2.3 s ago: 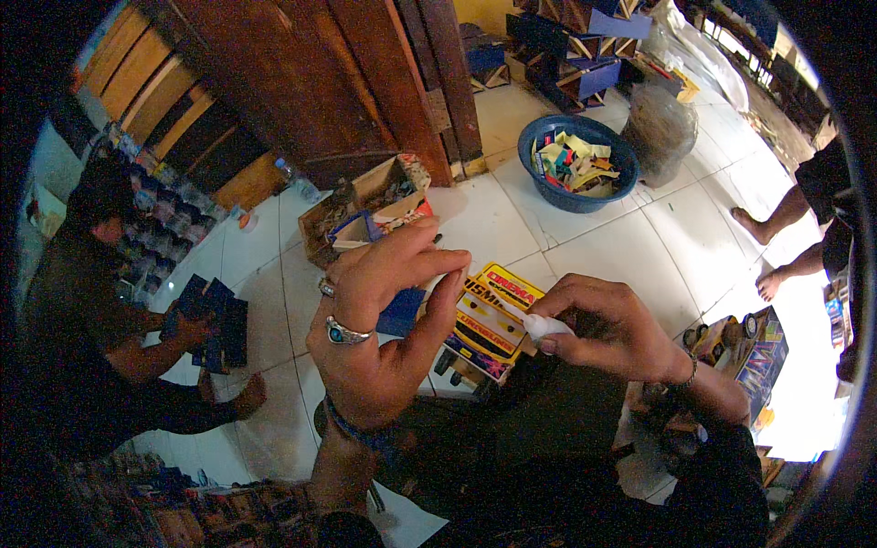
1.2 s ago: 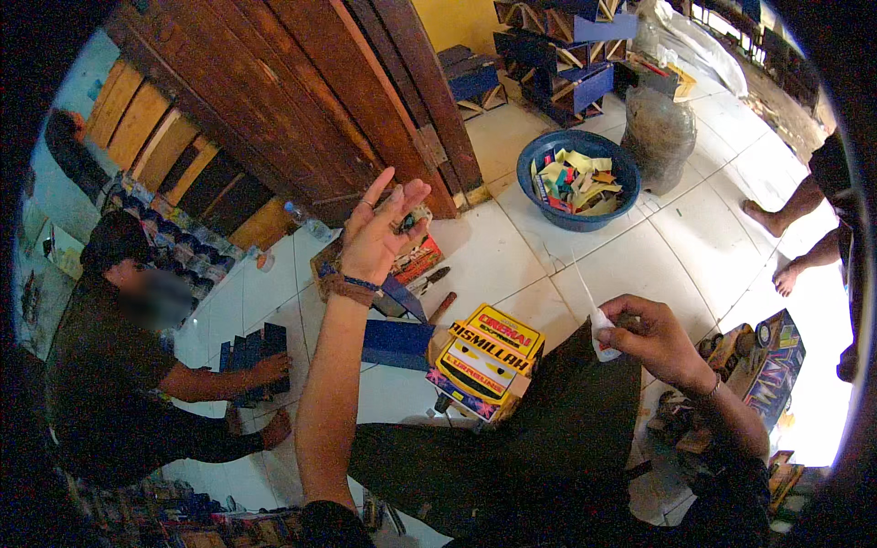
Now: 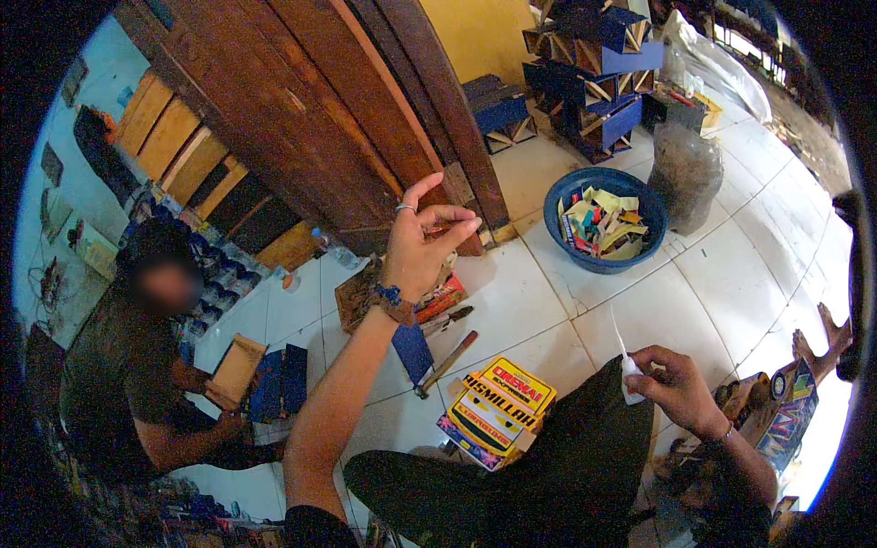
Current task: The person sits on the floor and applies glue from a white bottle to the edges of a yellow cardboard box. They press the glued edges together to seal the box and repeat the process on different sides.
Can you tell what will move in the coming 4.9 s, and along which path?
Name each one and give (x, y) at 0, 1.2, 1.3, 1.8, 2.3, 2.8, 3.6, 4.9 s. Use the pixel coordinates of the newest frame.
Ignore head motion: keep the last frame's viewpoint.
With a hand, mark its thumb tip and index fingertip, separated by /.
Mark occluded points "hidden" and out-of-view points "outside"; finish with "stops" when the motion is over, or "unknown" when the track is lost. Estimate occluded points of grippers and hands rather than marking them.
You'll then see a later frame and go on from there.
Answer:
yellow cardboard toy bus: (496, 411) (496, 411) (496, 411) (496, 411) (494, 414) (496, 412) (482, 428) (490, 427)
white glue bottle: (630, 378) (574, 436) (563, 431) (545, 401) (489, 382) (467, 328) (502, 354) (525, 348)
left hand: (472, 226)/(443, 180) (420, 393)/(419, 378) (416, 399)/(414, 382) (416, 400)/(416, 384) (418, 397)/(421, 387) (421, 372)/(422, 364) (443, 368)/(443, 347) (443, 373)/(444, 350)
right hand: (630, 378)/(628, 369) (571, 436)/(572, 428) (561, 431)/(562, 426) (542, 400)/(541, 387) (483, 388)/(487, 374) (470, 326)/(464, 324) (498, 359)/(508, 350) (518, 346)/(534, 338)

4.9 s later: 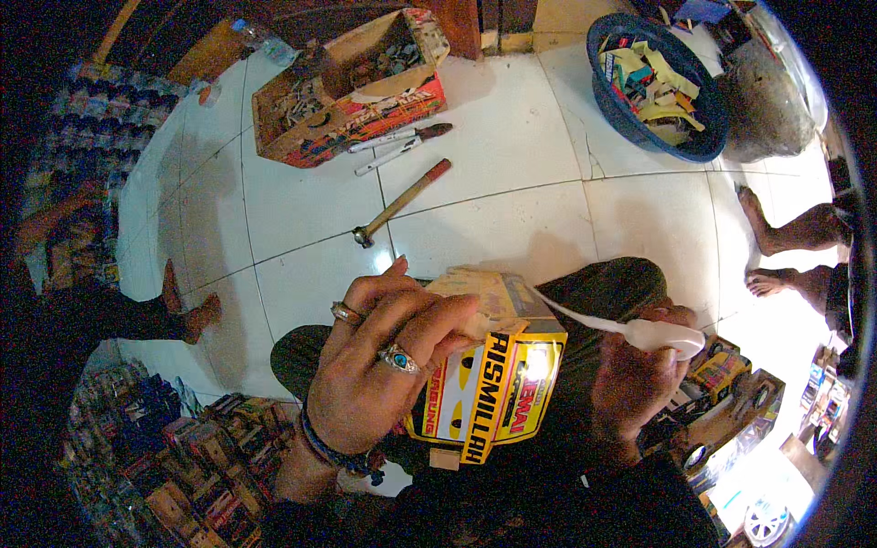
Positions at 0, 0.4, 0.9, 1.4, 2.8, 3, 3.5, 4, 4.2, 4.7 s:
white glue bottle: (660, 337) (662, 361) (647, 362) (646, 366) (654, 388) (652, 388) (650, 387) (653, 383) (656, 381) (659, 378)
right hand: (664, 345)/(668, 306) (673, 380)/(682, 326) (646, 379)/(675, 321) (644, 381)/(675, 328) (659, 397)/(658, 359) (657, 391)/(668, 352) (662, 388)/(676, 348) (659, 392)/(673, 354) (658, 384)/(674, 352) (666, 389)/(671, 345)

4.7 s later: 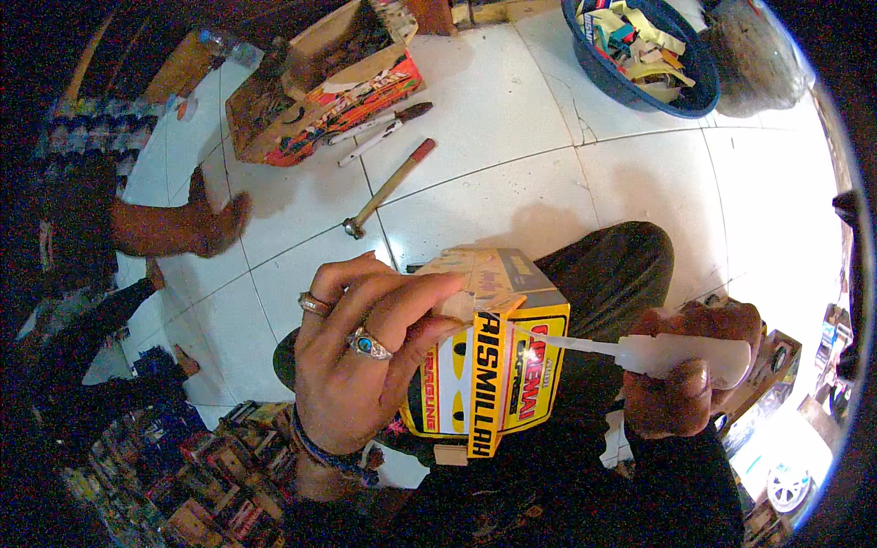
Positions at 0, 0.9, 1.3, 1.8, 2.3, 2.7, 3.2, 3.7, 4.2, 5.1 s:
yellow cardboard toy bus: (489, 353) (513, 341) (578, 401) (531, 476) (492, 424) (533, 451) (587, 251) (586, 170) (602, 168) (596, 178)
white glue bottle: (681, 358) (689, 346) (720, 314) (644, 369) (618, 323) (611, 340) (668, 180) (637, 130) (682, 166) (610, 203)
left hand: (444, 327)/(447, 280) (454, 319)/(459, 270) (467, 334)/(482, 273) (358, 444)/(382, 377) (334, 438)/(386, 387) (425, 471)/(452, 444) (428, 261)/(491, 221) (437, 231)/(501, 202) (492, 226)/(495, 209) (517, 264)/(514, 256)
right hand: (692, 372)/(692, 315) (698, 358)/(701, 304) (717, 319)/(727, 296) (637, 381)/(631, 345) (611, 339)/(598, 307) (612, 349)/(591, 326) (668, 181)/(652, 161) (630, 129)/(635, 113) (677, 176)/(681, 153) (603, 215)/(607, 186)

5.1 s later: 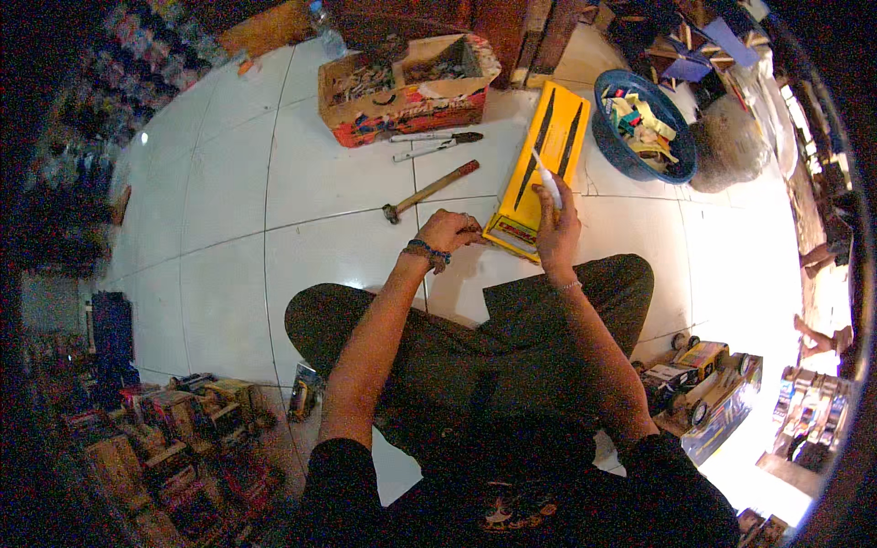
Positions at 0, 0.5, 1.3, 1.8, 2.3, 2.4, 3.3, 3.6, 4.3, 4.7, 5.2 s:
yellow cardboard toy bus: (540, 167) (532, 183) (532, 188) stops
white glue bottle: (550, 186) (553, 222) (540, 231) (535, 230) (529, 224) (525, 223) (515, 218) (517, 213) (509, 214) stops
left hand: (478, 237)/(477, 234) (486, 258)/(483, 239) (490, 262)/(477, 244) (494, 258)/(478, 244) (492, 262)/(478, 245) (493, 262)/(478, 245) (490, 270)/(480, 245) (489, 269)/(480, 245) (483, 267)/(474, 248) stops
right hand: (543, 192)/(549, 176) (545, 225)/(547, 217) (526, 232)/(536, 228) (517, 232)/(530, 226) (511, 226)/(525, 221) (508, 226)/(524, 220) (495, 222)/(515, 216) (497, 217)/(518, 211) (490, 217)/(509, 207) (489, 217)/(507, 208) (489, 222)/(505, 215)

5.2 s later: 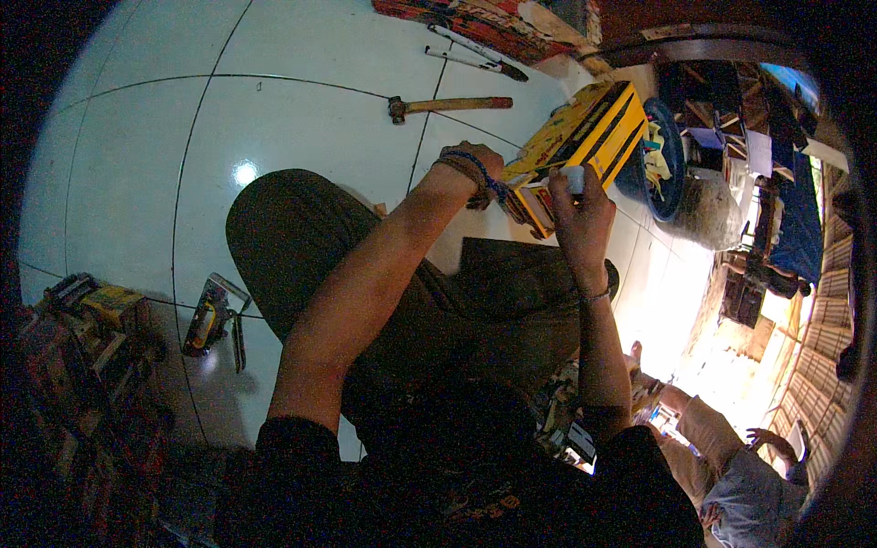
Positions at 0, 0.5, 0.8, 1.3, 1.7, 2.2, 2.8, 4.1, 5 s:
yellow cardboard toy bus: (574, 153) (574, 152) (591, 130) stops
white glue bottle: (573, 178) (571, 177) (631, 212) (598, 271) (600, 264) stops
left hand: (481, 197)/(477, 177) (476, 196)/(476, 170) (462, 198)/(465, 165) (447, 186)/(450, 154) (420, 209)/(404, 175) (426, 209)/(408, 185) stops
right hand: (556, 172)/(567, 172) (554, 170)/(565, 176) (624, 202)/(623, 207) (600, 265)/(595, 264) (601, 256)/(597, 257) (606, 253)/(602, 255) stops

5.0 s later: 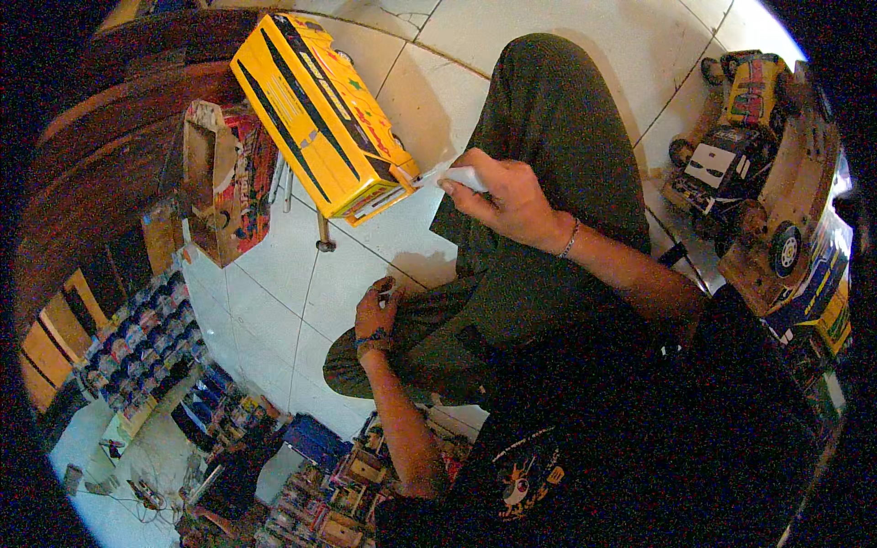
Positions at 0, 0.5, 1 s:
left hand: (401, 289)/(390, 281) (400, 288)/(390, 280) (361, 268)/(341, 260)

